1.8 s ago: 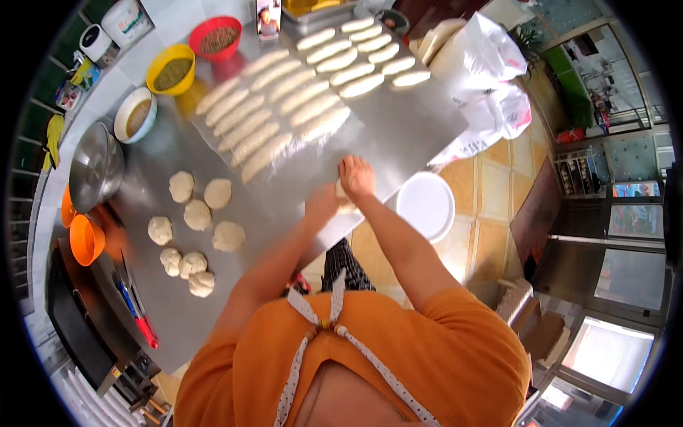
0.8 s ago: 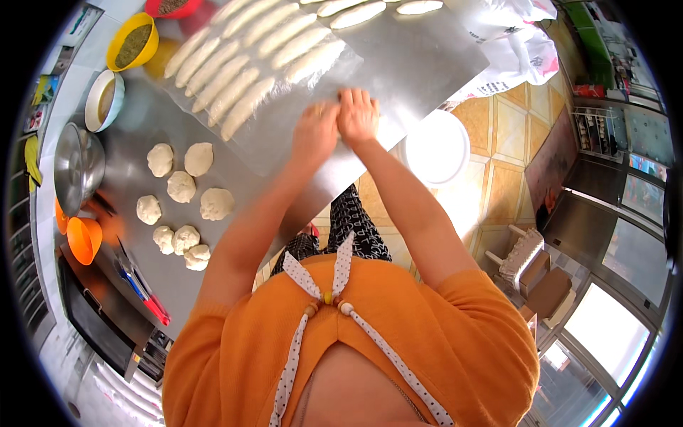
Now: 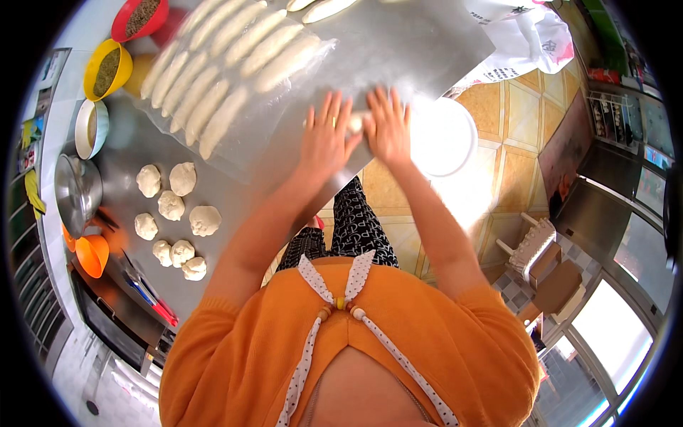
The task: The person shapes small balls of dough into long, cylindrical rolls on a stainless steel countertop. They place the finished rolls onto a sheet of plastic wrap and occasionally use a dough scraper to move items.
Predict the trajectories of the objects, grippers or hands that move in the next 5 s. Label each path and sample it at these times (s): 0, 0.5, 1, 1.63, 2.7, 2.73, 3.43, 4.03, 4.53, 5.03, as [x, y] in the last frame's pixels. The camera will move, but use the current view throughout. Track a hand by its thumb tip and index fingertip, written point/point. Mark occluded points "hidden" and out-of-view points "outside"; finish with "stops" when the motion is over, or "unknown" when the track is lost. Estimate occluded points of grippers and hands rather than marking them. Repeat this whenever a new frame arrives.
dough piece: [355, 123] [361, 121] [358, 17] [353, 21] stops
dough piece: [182, 178] [182, 178] [182, 178] [182, 178] [326, 148] [325, 149] [316, 184] [345, 165] [360, 137] [368, 126]
left hand: [358, 134]/[348, 100] [357, 139]/[361, 109] [343, 42]/[351, 25] [234, 196]/[214, 177] [331, 150]/[318, 141] [330, 148]/[317, 142] [314, 177]/[318, 173] [359, 161]/[344, 128] [359, 144]/[346, 113] [351, 145]/[367, 127]
right hand: [364, 117]/[372, 93] [368, 108]/[374, 82] [378, 14]/[361, 4] [301, 163]/[303, 132] [320, 104]/[325, 103] [320, 103]/[324, 104] [325, 152]/[325, 149] [337, 149]/[344, 121] [364, 138]/[375, 112] [372, 133]/[369, 112]

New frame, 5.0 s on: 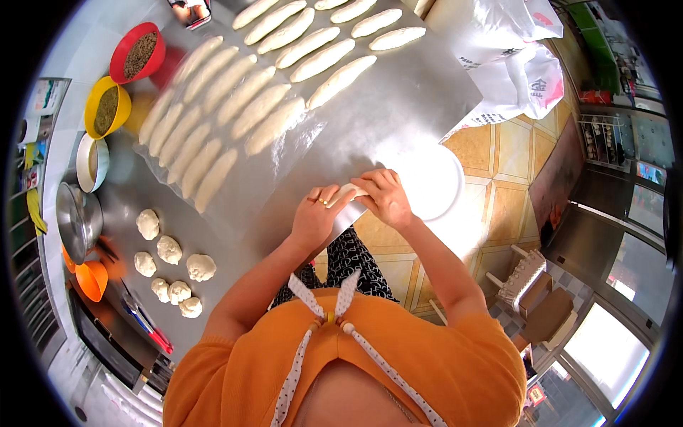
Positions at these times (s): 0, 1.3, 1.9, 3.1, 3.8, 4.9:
dough piece: [350, 192] [407, 58] stops
dough piece: [148, 224] [151, 210] [301, 226] [310, 218] [334, 157] [353, 97]
left hand: [336, 204]/[351, 188] [156, 209]/[144, 198] [312, 233]/[299, 209] [291, 231]/[297, 227] [334, 138]/[319, 108] [177, 227]/[158, 219]
right hand: [356, 194]/[354, 173] [265, 263]/[259, 236] [312, 201]/[317, 197] [300, 194]/[305, 194] [339, 126]/[350, 103] [329, 173]/[349, 146]

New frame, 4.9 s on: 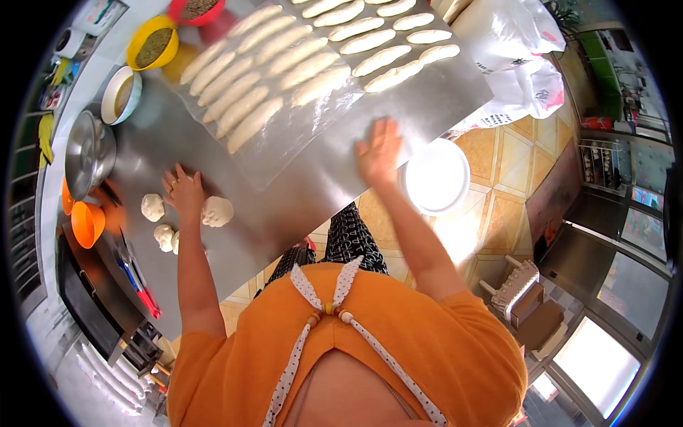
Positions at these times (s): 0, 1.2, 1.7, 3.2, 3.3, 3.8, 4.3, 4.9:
dough piece: [184, 192] [332, 176] [331, 177] [373, 133] [369, 135] [369, 136] [436, 89] [456, 78]
left hand: [199, 170]/[182, 158] [339, 182]/[327, 173] [325, 178]/[325, 175] [369, 120]/[356, 90] [363, 130]/[354, 101] [363, 131]/[358, 101] [418, 104]/[434, 94] [388, 95]/[397, 79]
right hand: [362, 141]/[382, 120] [334, 155]/[337, 157] [330, 148]/[334, 149] [381, 106]/[395, 86] [379, 112]/[392, 91] [376, 117]/[391, 97] [454, 85]/[441, 79] [417, 86]/[410, 77]

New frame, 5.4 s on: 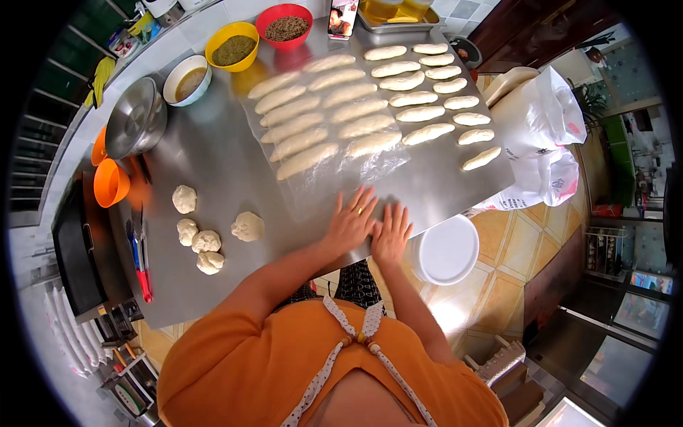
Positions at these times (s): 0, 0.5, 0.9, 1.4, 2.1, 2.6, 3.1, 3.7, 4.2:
dough piece: [374, 230] [371, 232] [365, 235] [436, 151] stops
dough piece: [185, 199] [185, 199] [185, 199] [185, 199] [185, 199] [239, 183] [365, 229] [368, 223] [371, 227]
left hand: [371, 219]/[376, 197] [371, 224]/[373, 202] [353, 241]/[364, 226] [422, 163]/[429, 150] [231, 184]/[213, 168] [250, 178]/[248, 169] [368, 236]/[364, 219] [371, 233]/[366, 225] [356, 236]/[368, 235]
right hand: [378, 222]/[392, 205] [374, 227]/[383, 207] [374, 242]/[376, 223] [451, 152]/[445, 140] [397, 213]/[411, 195] [344, 231]/[342, 223] [384, 209]/[387, 204] [380, 198]/[382, 198] [382, 205]/[383, 206]

